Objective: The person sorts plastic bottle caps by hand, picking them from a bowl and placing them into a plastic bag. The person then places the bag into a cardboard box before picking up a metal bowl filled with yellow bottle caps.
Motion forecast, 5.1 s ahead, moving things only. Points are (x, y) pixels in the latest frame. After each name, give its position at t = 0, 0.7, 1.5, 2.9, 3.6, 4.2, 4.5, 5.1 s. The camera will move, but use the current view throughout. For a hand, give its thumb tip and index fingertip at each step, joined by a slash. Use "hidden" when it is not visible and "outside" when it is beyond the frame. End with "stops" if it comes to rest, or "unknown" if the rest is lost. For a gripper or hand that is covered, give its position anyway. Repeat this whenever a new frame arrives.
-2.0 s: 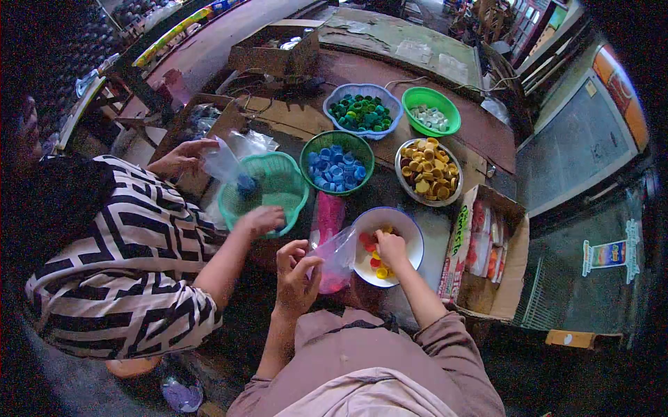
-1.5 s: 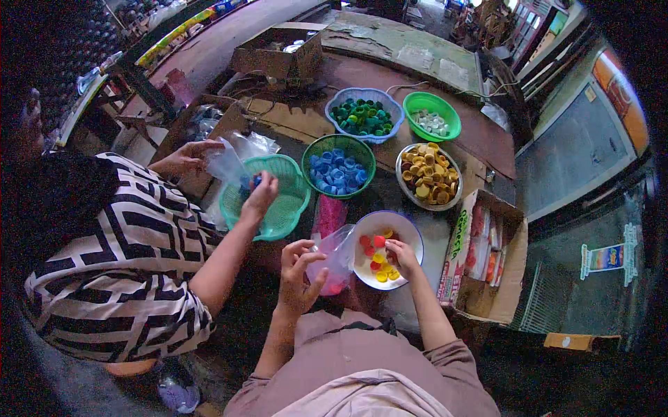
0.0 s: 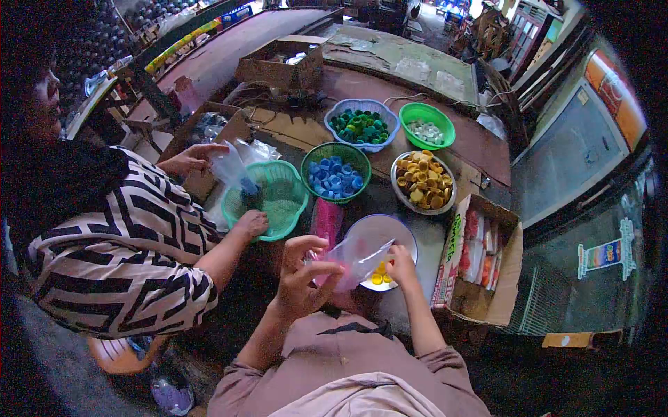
clear plastic bag with red bottle caps: (355, 261) (410, 234) (403, 235) (382, 274) (380, 275) (389, 260) stops
left hand: (338, 272)/(337, 267) (392, 272)/(393, 257) (385, 249)/(387, 250) (367, 284)/(366, 281) (365, 285)/(363, 275) (375, 275)/(381, 259) (375, 274)/(379, 248) (380, 286)/(365, 236)
right hand: (387, 264)/(390, 246) (432, 241)/(418, 240) (420, 250)/(413, 246) (390, 297)/(394, 284) (391, 297)/(393, 289) (407, 281)/(410, 265) (410, 277)/(419, 249) (412, 272)/(433, 245)

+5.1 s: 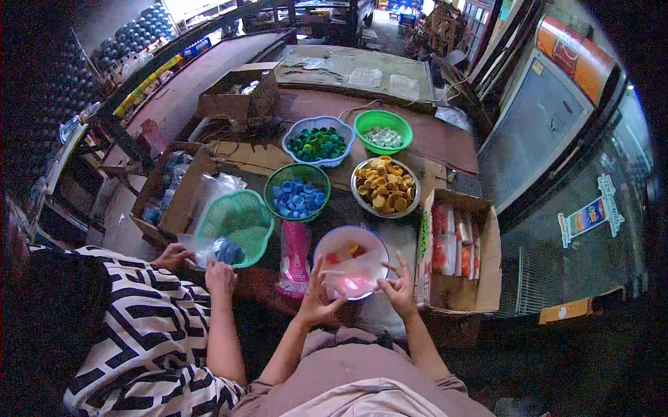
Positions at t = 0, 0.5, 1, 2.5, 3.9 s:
clear plastic bag with red bottle caps: (353, 277) (352, 296) (353, 301) (354, 277) (356, 285)
left hand: (348, 301)/(325, 257) (351, 283)/(357, 266) (351, 286)/(351, 281) (338, 287)/(329, 258) (334, 283)/(331, 271)
right hand: (379, 282)/(397, 252) (370, 286)/(366, 274) (368, 289)/(364, 280) (380, 280)/(382, 271) (382, 281)/(384, 273)

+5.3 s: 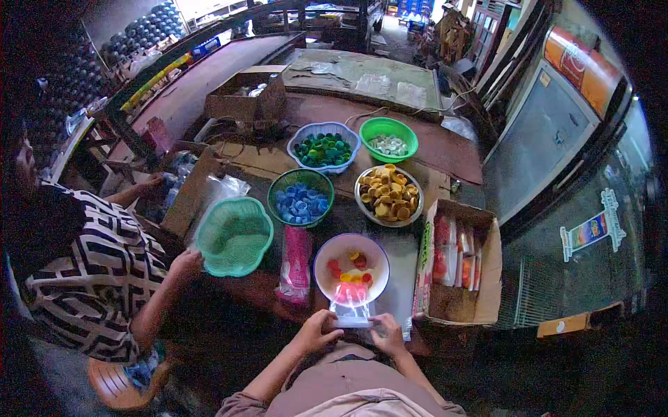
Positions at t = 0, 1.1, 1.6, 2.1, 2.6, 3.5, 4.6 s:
clear plastic bag with red bottle caps: (352, 304) (348, 292) (344, 295) (347, 291) (359, 283) (424, 287) (455, 264)
left hand: (337, 328)/(335, 318) (330, 304)/(332, 294) (327, 302)/(325, 296) (335, 288)/(331, 285) (348, 270)/(346, 271) (361, 280)/(357, 282) (349, 287)/(344, 286)
right hand: (373, 329)/(372, 321) (371, 307)/(371, 299) (361, 313)/(361, 305) (365, 296)/(367, 294) (381, 292)/(388, 278) (427, 297)/(426, 279) (452, 269)/(454, 270)

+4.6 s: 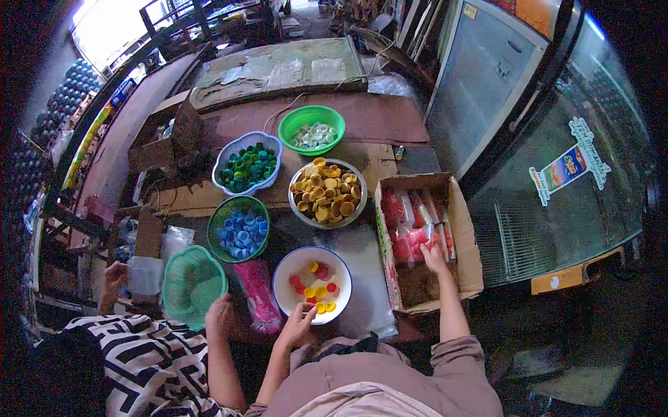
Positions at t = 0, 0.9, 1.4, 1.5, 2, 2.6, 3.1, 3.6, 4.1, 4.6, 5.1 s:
empty clear plastic bag: (367, 292) (367, 292) (367, 292) (367, 292) (367, 292) (367, 292) (368, 299) (349, 358) (347, 344) (352, 326) (305, 323)
left hand: (315, 310)/(312, 307) (297, 310)/(289, 304) (290, 352)/(294, 354) outside/(290, 403) (231, 309)/(226, 302) (306, 364)/(307, 352) (339, 350)/(330, 333) (352, 366)/(357, 335) (334, 362)/(321, 330) (289, 350)/(289, 337) (253, 340)/(250, 338)
right hand: (418, 248)/(421, 246) (428, 250)/(435, 241) (360, 329)/(363, 311) (364, 325)/(370, 306) (370, 317)/(377, 293) (367, 319)/(379, 285) (370, 316)/(367, 296) (368, 355)/(349, 334) (374, 319)/(372, 318) (419, 284)/(413, 287) (391, 285)/(392, 276)

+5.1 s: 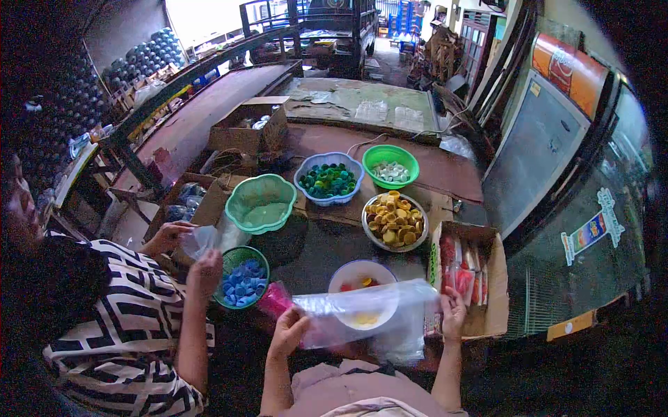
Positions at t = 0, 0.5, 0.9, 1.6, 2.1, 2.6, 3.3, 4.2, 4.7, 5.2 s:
empty clear plastic bag: (365, 313) (348, 302) (349, 306) (360, 314) (370, 324) (381, 325) (376, 317) (376, 313) (375, 316) (376, 320)
left hand: (308, 319)/(306, 316) (348, 325)/(342, 314) (352, 333)/(352, 312) (358, 317)/(356, 316) (357, 309)/(370, 314) (358, 317)/(376, 316) (361, 297)/(377, 301) (361, 302)/(378, 299) (371, 317)/(370, 303) (364, 322)/(366, 311)
right hand: (442, 298)/(444, 292) (348, 329)/(352, 313) (361, 321)/(367, 311) (371, 324)/(369, 325) (386, 320)/(372, 326) (404, 318)/(398, 308) (400, 305)/(392, 297) (392, 318)/(394, 291) (384, 333)/(388, 301) (384, 339)/(388, 304)

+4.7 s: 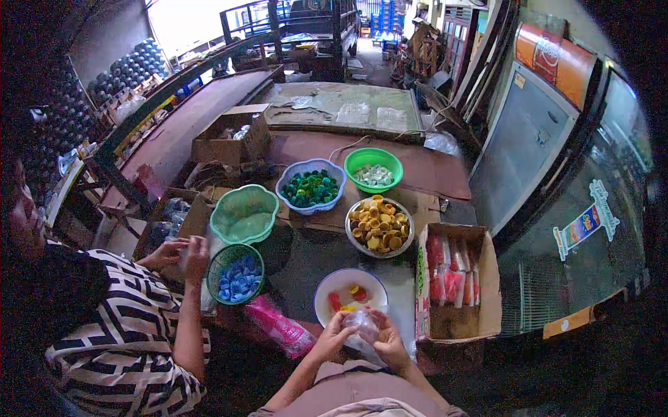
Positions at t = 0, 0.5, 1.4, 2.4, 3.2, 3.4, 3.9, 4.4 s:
left hand: (356, 329)/(355, 315) (349, 334)/(351, 322) (355, 351)/(355, 331) (348, 342)/(349, 327) (359, 352)/(355, 330) (353, 346)/(351, 327) (353, 345)/(347, 326) (345, 344)/(339, 329)
right hand: (371, 343)/(373, 311) (370, 351)/(373, 315) (370, 356)/(376, 314) (373, 342)/(375, 340) (382, 321)/(381, 317) (368, 332)/(368, 321) (373, 323)/(372, 314) (357, 339)/(363, 314)

